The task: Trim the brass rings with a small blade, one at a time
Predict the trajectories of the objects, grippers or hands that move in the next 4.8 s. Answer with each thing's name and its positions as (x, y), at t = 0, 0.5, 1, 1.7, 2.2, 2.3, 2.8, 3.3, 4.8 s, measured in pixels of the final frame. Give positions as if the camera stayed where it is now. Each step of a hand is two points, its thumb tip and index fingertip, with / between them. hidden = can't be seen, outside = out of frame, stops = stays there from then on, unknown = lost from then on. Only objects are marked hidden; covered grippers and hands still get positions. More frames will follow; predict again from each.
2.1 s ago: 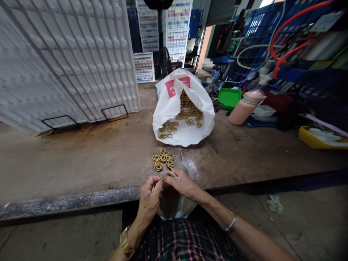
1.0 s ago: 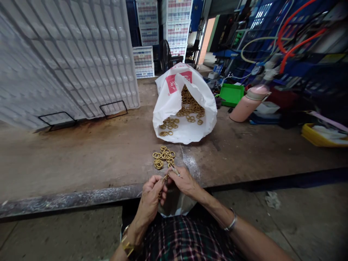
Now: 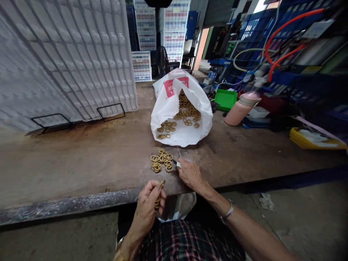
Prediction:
small blade with pale wrapped handle: (178, 164) (172, 152) (165, 173) (164, 172) (163, 174) (163, 174) (164, 174) (161, 183) (154, 167)
handful of brass rings: (158, 200) (153, 198) (153, 189) (151, 191) (151, 195) (151, 195) (151, 196) (151, 197) (145, 206)
left hand: (161, 185)/(162, 192) (156, 184)/(158, 184) (156, 177)/(157, 179) (156, 179)/(157, 182) (154, 181)/(156, 186) (154, 181)/(156, 186) (154, 182)/(156, 187) (153, 180)/(154, 186) (149, 188)/(150, 185)
right hand: (179, 167)/(178, 166) (173, 155)/(172, 153) (159, 174)/(157, 176) (156, 174)/(159, 180) (156, 177)/(158, 182) (155, 177)/(158, 182) (156, 175)/(156, 182) (164, 185)/(160, 184) (157, 168)/(153, 162)

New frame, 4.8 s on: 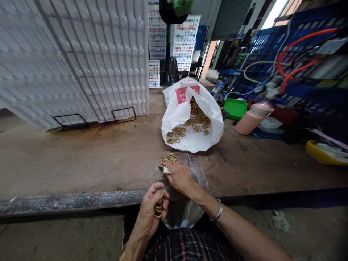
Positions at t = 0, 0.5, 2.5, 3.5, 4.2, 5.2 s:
small blade with pale wrapped handle: (165, 170) (170, 166) (173, 163) (173, 164) (169, 172) (175, 166)
handful of brass rings: (159, 207) (155, 200) (168, 181) (158, 179) (158, 179) (160, 187)
left hand: (163, 190)/(162, 187) (159, 182)/(158, 187) (172, 166)/(171, 172) (165, 169)/(165, 174) (165, 168)/(164, 175) (164, 170)/(161, 177)
right hand: (169, 171)/(164, 165) (174, 168)/(167, 165) (169, 165)/(170, 168) (166, 161)/(167, 169) (174, 173)/(168, 169) (169, 167)/(168, 170)

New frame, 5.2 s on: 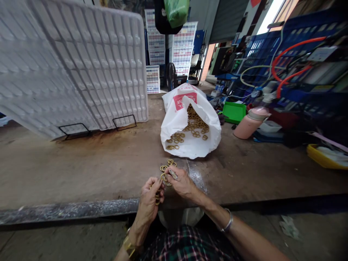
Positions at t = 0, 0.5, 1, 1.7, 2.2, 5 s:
small blade with pale wrapped handle: (173, 174) (171, 177) (172, 173) (171, 176) (168, 183) hidden
handful of brass rings: (158, 196) (157, 197) (154, 190) (157, 192) (155, 191) hidden
right hand: (167, 176)/(166, 178) (165, 178)/(163, 180) (164, 174)/(168, 184) (164, 175)/(169, 182) (172, 184)/(166, 185) unknown

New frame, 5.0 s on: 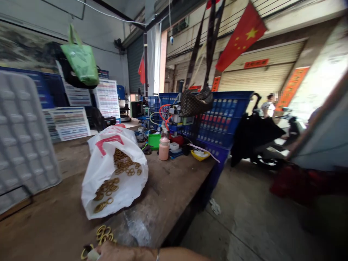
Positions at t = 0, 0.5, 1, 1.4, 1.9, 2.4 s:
small blade with pale wrapped handle: hidden hidden (125, 249) (123, 255) (126, 253) outside

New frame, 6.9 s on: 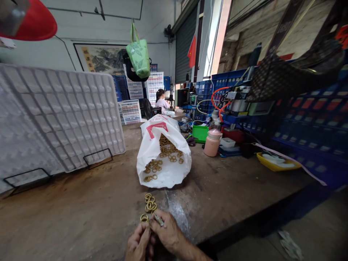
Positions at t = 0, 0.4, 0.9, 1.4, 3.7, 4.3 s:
small blade with pale wrapped handle: (159, 220) (159, 215) (160, 214) (157, 227) (152, 218) (155, 218)
left hand: (150, 226)/(152, 235) (151, 225)/(152, 231) (148, 227)/(150, 234) (147, 225)/(148, 234) (147, 226)/(146, 226) (143, 227)/(145, 230)
right hand: (149, 220)/(151, 228) (151, 217)/(153, 224) (152, 216)/(152, 225) (159, 228)/(150, 228) (148, 221)/(149, 225) (146, 217)/(148, 229)

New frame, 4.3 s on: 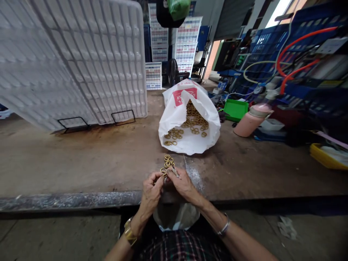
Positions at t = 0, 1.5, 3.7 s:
small blade with pale wrapped handle: (176, 173) (169, 181) (169, 173)
right hand: (168, 170)/(168, 178) (170, 182)/(166, 183) (166, 176)/(166, 182)

